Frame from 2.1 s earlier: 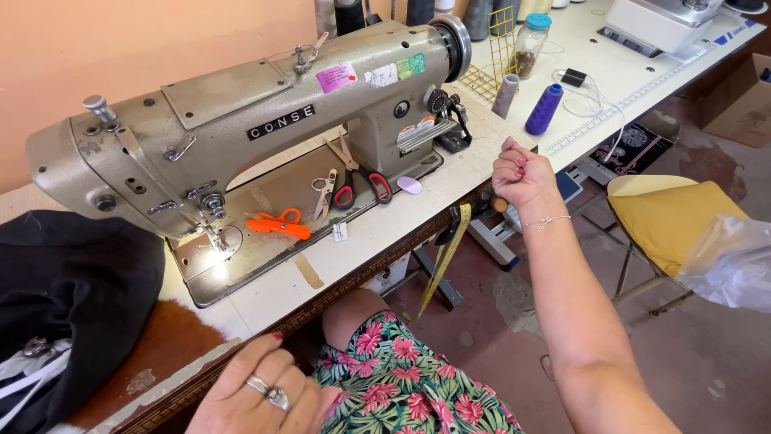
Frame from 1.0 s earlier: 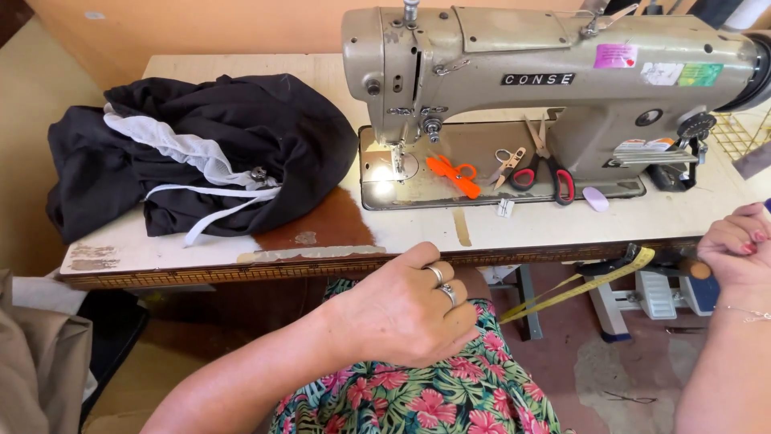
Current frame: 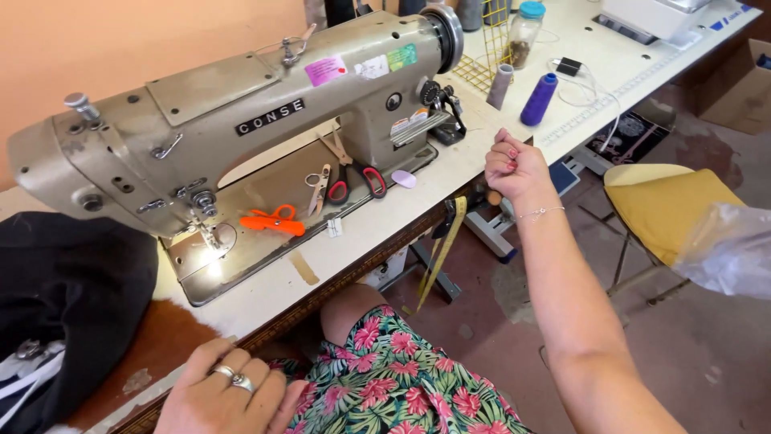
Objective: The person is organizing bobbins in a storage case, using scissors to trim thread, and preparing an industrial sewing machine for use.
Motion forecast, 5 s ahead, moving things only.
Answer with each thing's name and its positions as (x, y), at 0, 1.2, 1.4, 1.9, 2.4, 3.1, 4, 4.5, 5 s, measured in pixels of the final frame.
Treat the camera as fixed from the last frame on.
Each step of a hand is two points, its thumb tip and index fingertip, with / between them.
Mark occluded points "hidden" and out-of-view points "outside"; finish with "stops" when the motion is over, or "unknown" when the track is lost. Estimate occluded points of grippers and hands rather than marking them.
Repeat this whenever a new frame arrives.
left hand: (308, 376)/(263, 392) (310, 383)/(269, 409) (301, 383)/(263, 409) (308, 382)/(268, 410) (312, 386)/(272, 410) (314, 384)/(276, 401) (291, 351)/(255, 370) (283, 343)/(246, 361) (282, 337)/(244, 351)

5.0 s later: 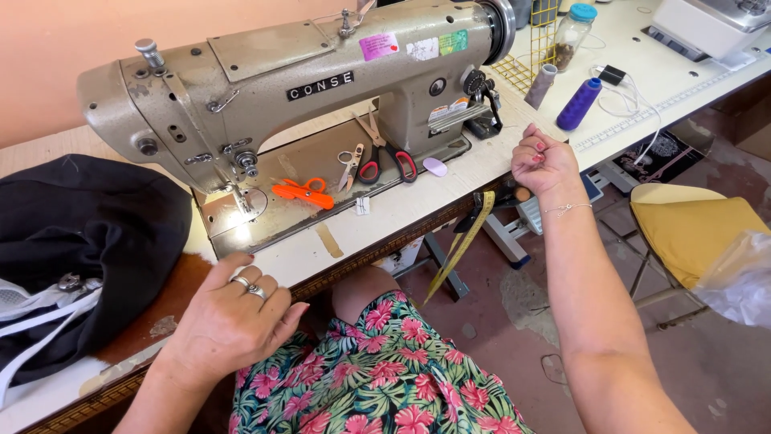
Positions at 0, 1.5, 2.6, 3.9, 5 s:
left hand: (310, 300)/(272, 308) (304, 309)/(267, 319) (303, 309)/(267, 322) (293, 313)/(268, 322) (308, 316)/(273, 325)

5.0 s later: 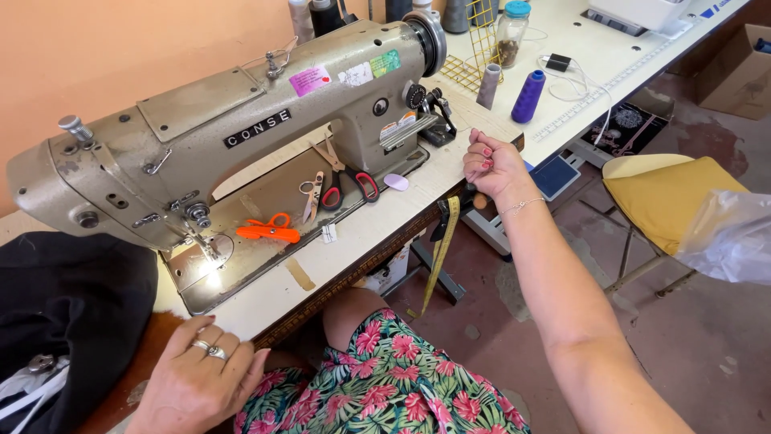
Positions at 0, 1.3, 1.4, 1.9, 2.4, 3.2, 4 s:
left hand: (272, 349)/(237, 365) (262, 351)/(235, 365) (261, 355)/(232, 369) (264, 353)/(235, 370) (270, 354)/(231, 365) (262, 352)/(227, 365) (254, 357)/(226, 359)
right hand: (477, 133)/(475, 132) (485, 126)/(489, 130) (481, 128)/(491, 133) (480, 133)/(478, 136) (480, 136)/(479, 138) (480, 131)/(479, 132) (490, 121)/(485, 125)

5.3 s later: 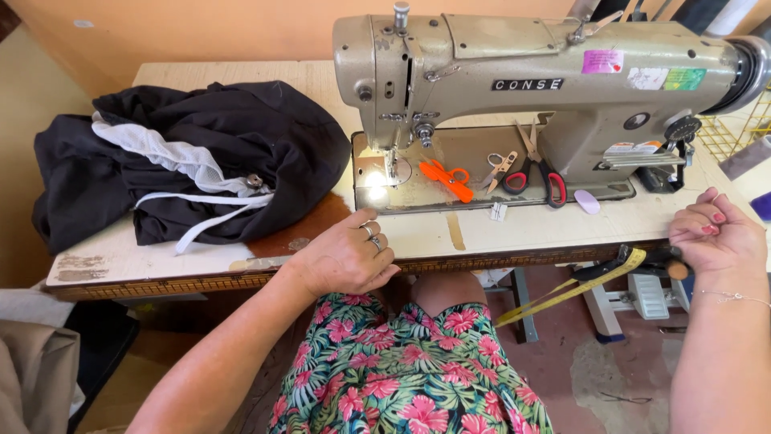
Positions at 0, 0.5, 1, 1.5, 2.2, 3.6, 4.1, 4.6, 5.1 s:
left hand: (404, 267)/(376, 259) (402, 267)/(375, 259) (404, 266)/(381, 261) (410, 277)/(381, 270) (416, 277)/(385, 272) (422, 274)/(393, 268) (426, 270)/(397, 266) (438, 277)/(439, 264) (402, 251)/(399, 246)
right hand: (709, 194)/(714, 193) (712, 193)/(713, 193) (717, 194)/(713, 194) (707, 200)/(704, 201) (708, 198)/(704, 197) (711, 197)/(704, 194) (711, 195)/(704, 193) (698, 201)/(691, 193) (452, 204)/(446, 169)

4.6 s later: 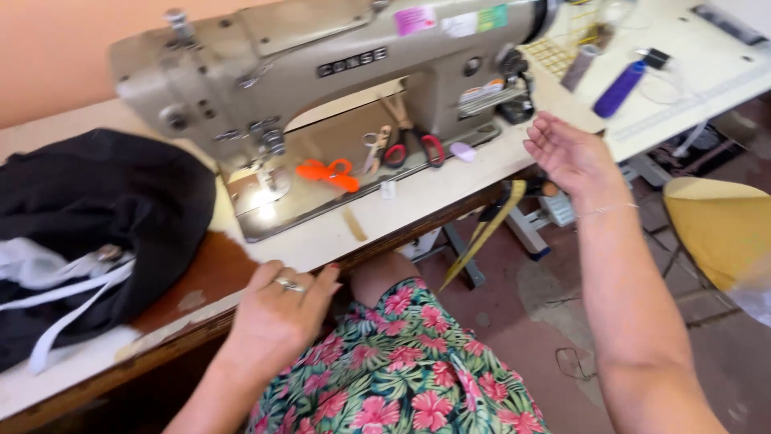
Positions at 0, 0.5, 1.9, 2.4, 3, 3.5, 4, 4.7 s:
orange thread snips: (329, 175) (315, 171) (695, 139) (625, 74) (571, 55) hidden hidden hidden
small metal thread snips: (376, 148) (376, 148) (376, 148) (376, 148) (376, 148) (336, 141) (340, 150) (345, 165)
left hand: (335, 280)/(331, 267) (283, 270)/(279, 267) unknown
right hand: (549, 121)/(541, 115) (340, 196)/(320, 165) (693, 135)/(695, 133) (645, 94)/(647, 87) (447, 220)/(435, 219) (346, 134)/(344, 137) (358, 275)/(332, 261) (349, 171)/(350, 159)

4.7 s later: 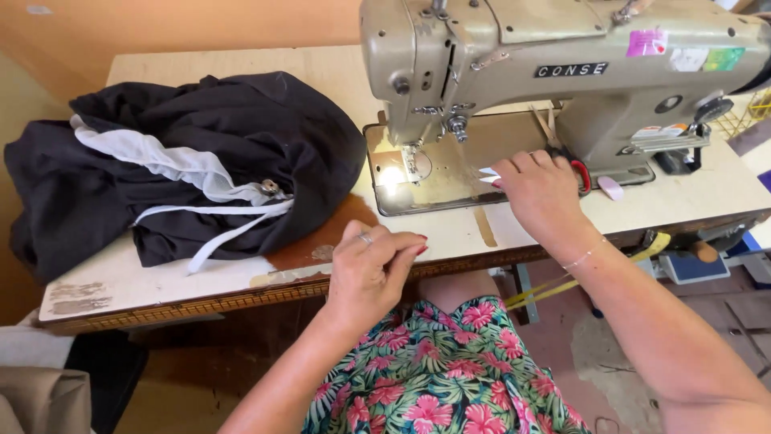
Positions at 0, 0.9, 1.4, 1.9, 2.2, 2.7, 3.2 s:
small metal thread snips: (493, 175) (501, 159) stops
left hand: (418, 248)/(423, 244) (437, 258)/(442, 261) (444, 253)/(447, 260) (443, 218)/(447, 223) (465, 296)/(476, 265) (406, 218)/(406, 214) (388, 206)/(390, 201)
right hand: (498, 182)/(502, 171) (432, 120)/(431, 154) (406, 174)/(408, 174) (417, 157)/(421, 167) (433, 230)/(435, 239) (501, 183)/(491, 183) (500, 186)/(496, 191)

